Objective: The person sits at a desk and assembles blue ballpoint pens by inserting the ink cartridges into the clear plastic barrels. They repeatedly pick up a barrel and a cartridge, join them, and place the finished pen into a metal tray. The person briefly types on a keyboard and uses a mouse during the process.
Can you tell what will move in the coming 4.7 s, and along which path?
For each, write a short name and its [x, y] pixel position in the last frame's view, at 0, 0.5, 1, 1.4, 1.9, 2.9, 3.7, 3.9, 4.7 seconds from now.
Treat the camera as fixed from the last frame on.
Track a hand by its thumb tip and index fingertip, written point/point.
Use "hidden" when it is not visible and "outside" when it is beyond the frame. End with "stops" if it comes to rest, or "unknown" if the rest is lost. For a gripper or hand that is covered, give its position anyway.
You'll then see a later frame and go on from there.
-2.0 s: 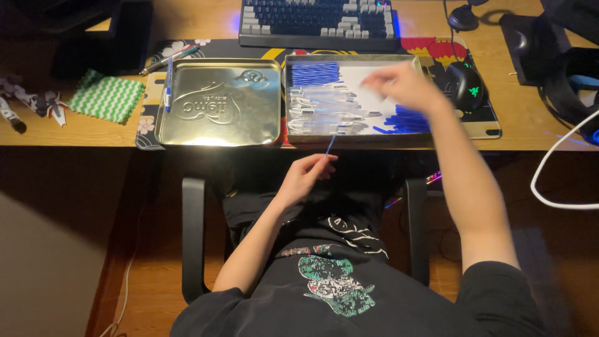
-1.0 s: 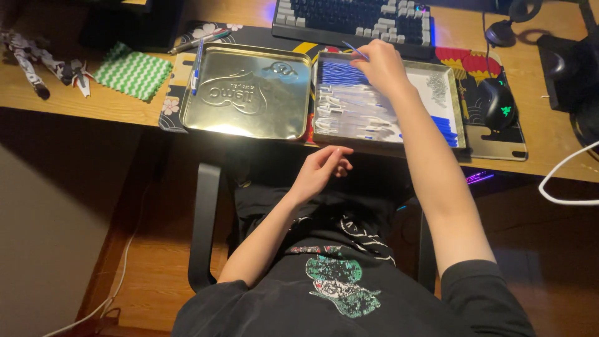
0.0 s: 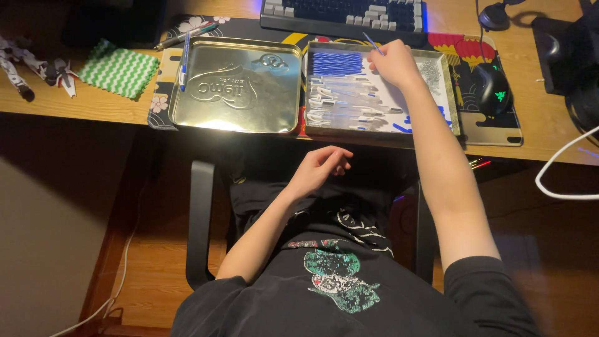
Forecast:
clear plastic pen barrel: [185, 61] [185, 61] [185, 61] [185, 61] [192, 59] [235, 96] [326, 139] [332, 145] [337, 147]
blue ink cartridge: [375, 46] [374, 54] [366, 54] [374, 46] [459, 85] [442, 148] [388, 152] [375, 161] [365, 177]
blue pen plunger: hidden hidden hidden hidden hidden [221, 125] [328, 124] [332, 124] [316, 127]
left hand: [341, 152]/[352, 157] [343, 155]/[353, 160] [344, 155]/[354, 161] [303, 121]/[314, 122] [212, 88]/[201, 86] [235, 109]/[226, 102] [319, 138]/[335, 136] [328, 142]/[335, 134] [333, 144]/[330, 139]
right hand: [374, 53]/[368, 66] [377, 63]/[375, 76] [360, 59]/[365, 77] [369, 52]/[365, 60] [447, 84]/[430, 89] [439, 133]/[416, 137] [383, 144]/[366, 147] [365, 154]/[352, 152] [350, 165]/[342, 157]

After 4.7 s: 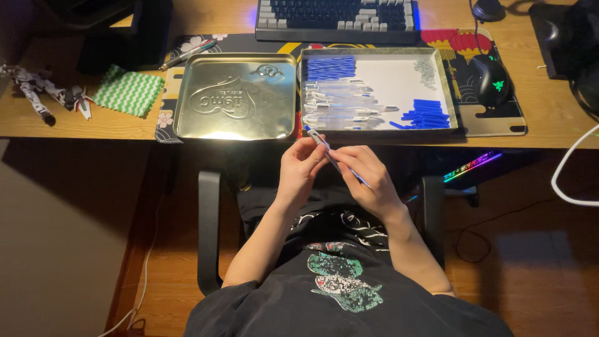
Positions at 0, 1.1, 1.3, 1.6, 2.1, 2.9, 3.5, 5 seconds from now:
clear plastic pen barrel: [323, 145] [344, 164] [344, 166] [354, 167] [355, 168] [353, 158] [376, 140] [370, 54]
blue ink cartridge: [354, 173] [373, 170] [377, 173] [401, 172] [458, 105] [433, 128] [413, 147] hidden
blue pen plunger: [308, 129] [347, 158] [352, 160] [364, 159] [428, 114] hidden hidden hidden
left hand: [325, 144]/[323, 139] [349, 167]/[345, 160] [351, 168]/[347, 160] [357, 172]/[358, 167] [358, 175]/[359, 171] [348, 158]/[345, 145] [360, 169]/[368, 167] [356, 168]/[363, 169]
right hand: [338, 162]/[330, 155] [344, 163]/[345, 154] [348, 163]/[348, 157] [366, 154]/[365, 153] [434, 115]/[433, 113] [374, 177]/[368, 167] [366, 147]/[368, 138] [383, 43]/[366, 46]

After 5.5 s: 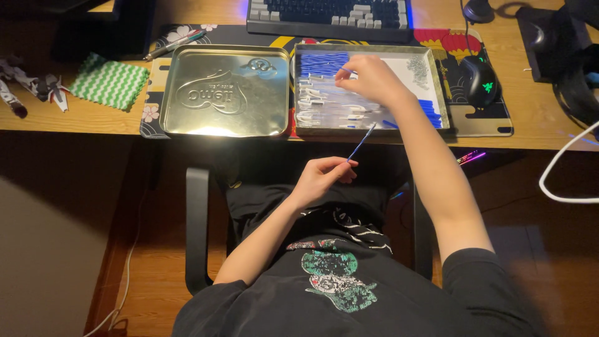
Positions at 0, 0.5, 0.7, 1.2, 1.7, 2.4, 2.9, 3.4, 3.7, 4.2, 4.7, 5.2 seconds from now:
blue ink cartridge: hidden [355, 81] [357, 83] [425, 42] [389, 44] [339, 46] [340, 36] [358, 49] [371, 57] [408, 141] [392, 147] [373, 150]
blue ink cartridge: [360, 144] [325, 121] [327, 125] [334, 121] [333, 121] [334, 52] hidden hidden hidden hidden hidden hidden
left hand: [348, 165]/[356, 166] [326, 147]/[334, 143] [328, 148]/[336, 143] [332, 149]/[341, 148] [331, 147]/[341, 149] [317, 140]/[332, 144] [316, 140]/[331, 145] [327, 144]/[338, 153] [329, 146]/[340, 155] [332, 150]/[343, 156] stops
right hand: [340, 81]/[338, 85] [341, 92]/[326, 90] [329, 98]/[325, 92] [417, 53]/[417, 58] [376, 62]/[367, 60] [348, 58]/[348, 54] [337, 39]/[338, 44] [357, 58]/[352, 56] [363, 56]/[355, 56] [388, 134]/[376, 131] [371, 143]/[360, 142] [357, 151]/[346, 151]

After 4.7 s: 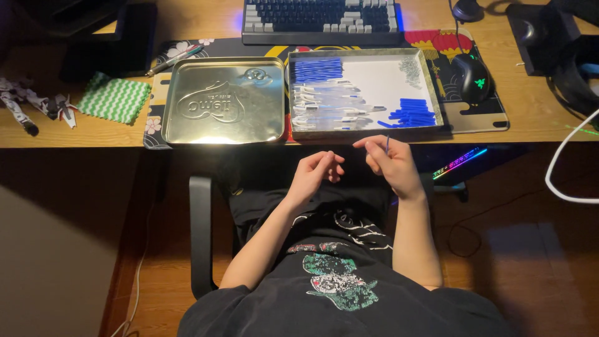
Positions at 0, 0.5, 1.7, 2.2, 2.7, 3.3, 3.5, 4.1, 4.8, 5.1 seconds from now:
blue ink cartridge: [387, 147] [369, 150] [353, 149] [349, 136] [341, 136] [345, 141] [349, 144] hidden hidden hidden
left hand: [332, 153]/[342, 160] [334, 154]/[343, 161] [345, 172]/[349, 173] [346, 170]/[349, 169] [346, 169]/[346, 169] [346, 168]/[354, 171] [349, 168]/[355, 174] [354, 179]/[360, 185] [359, 190]/[363, 192] [357, 197]/[363, 196]
right hand: [367, 144]/[356, 143] [353, 152]/[343, 153] [350, 145]/[342, 147] [341, 149]/[337, 142] [335, 157]/[335, 154] [340, 152]/[342, 140] [345, 147]/[345, 140] [324, 62]/[321, 58] [361, 280]/[334, 281] [438, 315]/[382, 325]

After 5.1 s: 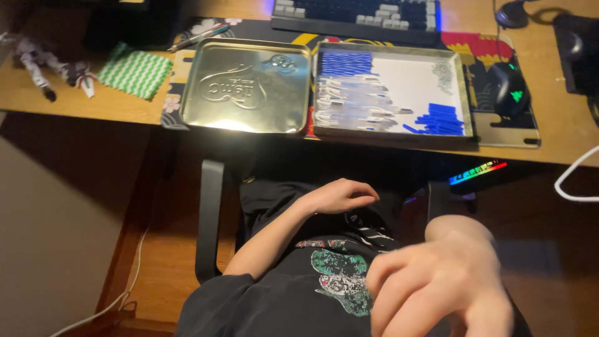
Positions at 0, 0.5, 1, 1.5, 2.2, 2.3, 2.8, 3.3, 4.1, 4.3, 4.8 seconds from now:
black computer mouse: [508, 90] [506, 85] [502, 84] [498, 94] [498, 94] [497, 94] [495, 85] [493, 77] stops
left hand: [373, 201]/[378, 200] [374, 211]/[378, 208] [350, 171]/[356, 174] [325, 157]/[330, 160] [324, 156]/[330, 160] [324, 158]/[329, 160] [354, 134]/[367, 138] [324, 3]/outside [322, 8]/outside [323, 9]/outside [318, 7]/outside
right hand: outside [490, 106]/[515, 85] [490, 84]/[504, 65] [486, 94]/[501, 74] [487, 95]/[503, 73] [486, 96]/[503, 71] [501, 37]/[497, 32] outside outside outside [463, 13]/[470, 7]

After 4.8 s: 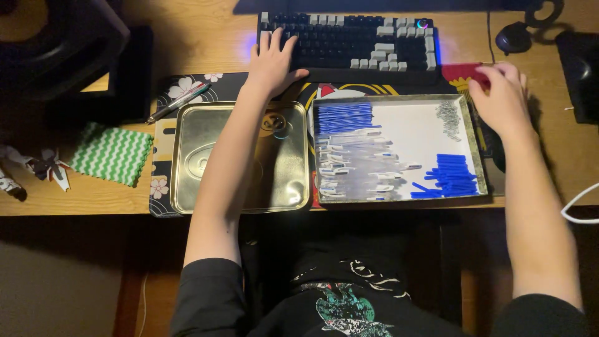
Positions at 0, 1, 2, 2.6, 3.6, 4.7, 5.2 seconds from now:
black computer mouse: [501, 150] [501, 150] [501, 150] [505, 151] [505, 169] stops
left hand: [308, 71]/[294, 36] [308, 74]/[297, 38] [307, 68]/[297, 37] [329, 103]/[321, 71] [297, 218]/[298, 196] [333, 246]/[340, 242] [338, 252]/[345, 247]
right hand: [472, 81]/[477, 69] [371, 38]/[373, 22] [482, 88]/[491, 74] [495, 151]/[506, 132] [406, 204]/[416, 209] [405, 186]/[403, 173] [410, 179]/[407, 172]

